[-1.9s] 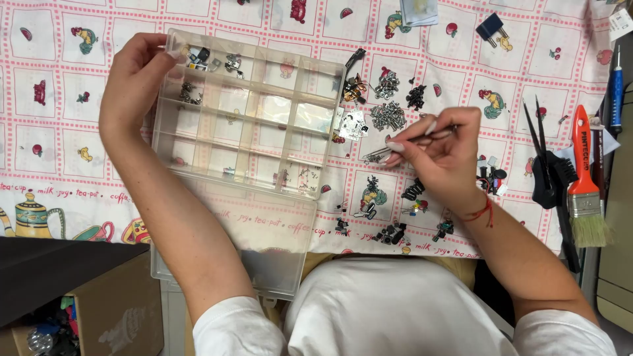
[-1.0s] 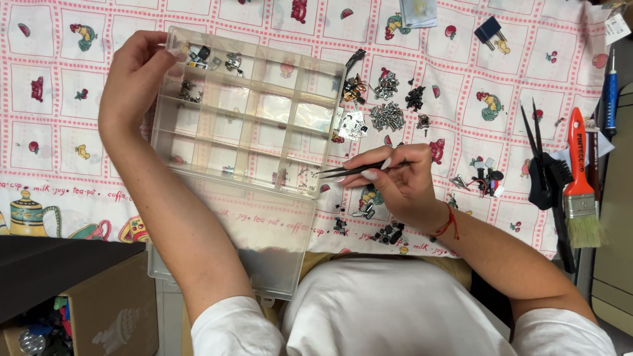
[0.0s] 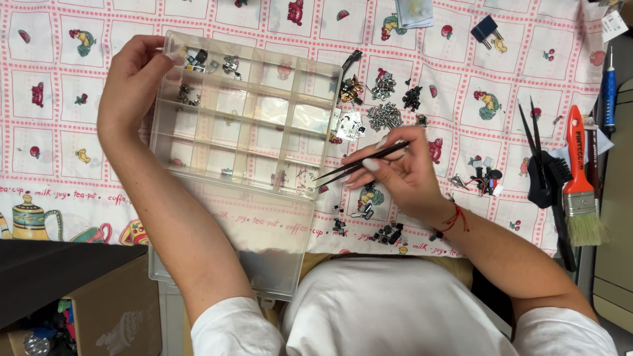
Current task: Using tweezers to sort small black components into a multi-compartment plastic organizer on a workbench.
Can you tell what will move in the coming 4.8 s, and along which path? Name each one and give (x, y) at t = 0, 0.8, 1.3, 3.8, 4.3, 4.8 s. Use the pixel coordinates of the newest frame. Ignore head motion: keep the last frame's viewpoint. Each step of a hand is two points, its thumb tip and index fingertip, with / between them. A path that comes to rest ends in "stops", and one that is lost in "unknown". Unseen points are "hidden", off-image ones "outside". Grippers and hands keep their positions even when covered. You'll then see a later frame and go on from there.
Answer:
black tweezers: (364, 162) (421, 114) (425, 111) hidden hidden (580, 150)
right hand: (371, 162)/(387, 151) (427, 103)/(441, 73) (432, 98)/(448, 84) unknown

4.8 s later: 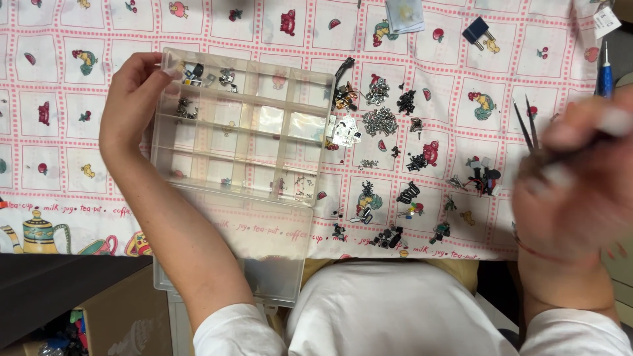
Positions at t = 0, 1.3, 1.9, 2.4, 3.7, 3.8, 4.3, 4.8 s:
black tweezers: (574, 151) (400, 148) (399, 146) (400, 131) (343, 174) (347, 171) (402, 128) (400, 133)
left hand: (174, 72)/(172, 62) (172, 73)/(171, 62) (170, 74)/(170, 63) (168, 74)/(169, 63) (168, 71)/(168, 62) (169, 69)/(167, 63) (281, 191)/(270, 168) (307, 221)/(296, 193)
right hand: (596, 153)/(599, 140) (390, 156)/(390, 150) (383, 160)/(394, 145) (383, 143)/(392, 131) (333, 183)/(333, 178) (335, 181)/(336, 172) (388, 141)/(392, 128) (388, 145)/(386, 134)

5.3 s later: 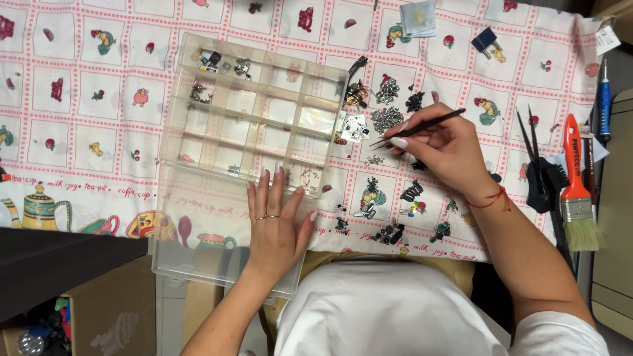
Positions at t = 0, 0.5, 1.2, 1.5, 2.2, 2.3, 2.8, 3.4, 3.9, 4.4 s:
black tweezers: (417, 129) (358, 161) (355, 166) (388, 138) (403, 130) (402, 130) (408, 126) (419, 116) (437, 113) (442, 110)
left hand: (313, 212)/(303, 187) (315, 212)/(317, 194) stops
right hand: (398, 144)/(403, 130) (342, 177)/(344, 160) (338, 178)/(341, 168) (363, 154)/(371, 137) (395, 144)/(391, 134) (396, 144)/(391, 134) (398, 143)/(397, 130) (404, 140)/(409, 123) (423, 134)/(425, 120) (429, 130)/(432, 119)

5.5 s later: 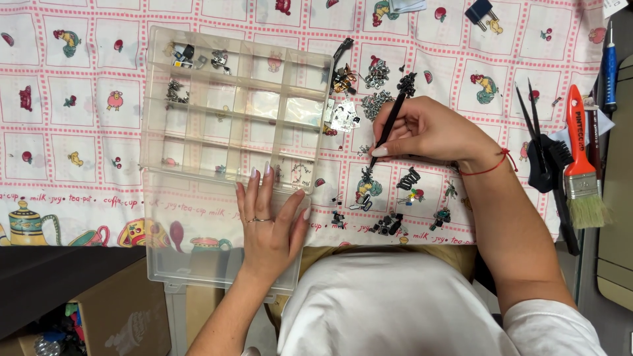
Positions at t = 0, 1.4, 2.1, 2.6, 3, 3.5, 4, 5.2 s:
black tweezers: (388, 127) (383, 124) (392, 110) (391, 114) (391, 114) (390, 116) (354, 141) (394, 114)
right hand: (379, 152)/(372, 138) (376, 148)/(368, 130) (380, 134)/(377, 118) (377, 134)/(374, 122) (378, 136)/(375, 124) (378, 138)/(375, 126) (340, 160)/(338, 148) (379, 134)/(377, 117)

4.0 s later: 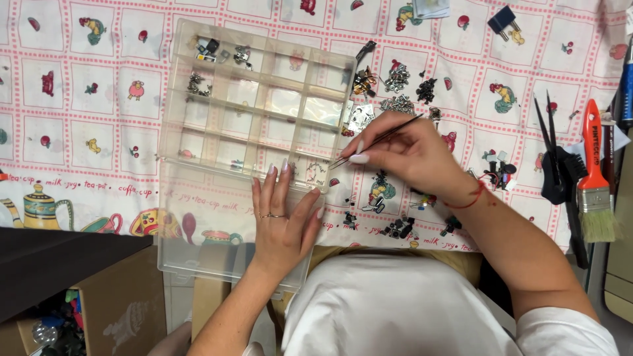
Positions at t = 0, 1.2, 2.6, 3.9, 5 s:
black tweezers: (376, 141) (414, 117) (385, 146) (419, 122) (418, 126)
right hand: (360, 160)/(359, 147) (398, 136)/(397, 119) (366, 162)/(365, 154) (404, 139)/(400, 131) (403, 141)/(399, 137)

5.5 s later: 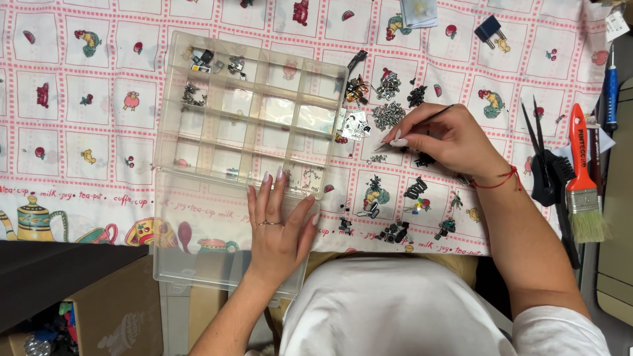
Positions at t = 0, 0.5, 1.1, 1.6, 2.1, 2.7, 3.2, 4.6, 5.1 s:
black tweezers: (413, 128) (372, 157) (345, 163) (358, 160) (440, 109) (444, 99) (436, 110) (414, 146) (359, 163)
right hand: (399, 142)/(398, 138) (354, 171)/(355, 166) (331, 177)/(326, 172) (345, 169)/(341, 167) (414, 123)/(420, 109) (427, 116)/(433, 104) (416, 129)/(423, 115) (385, 158)/(397, 149) (343, 170)/(350, 165)

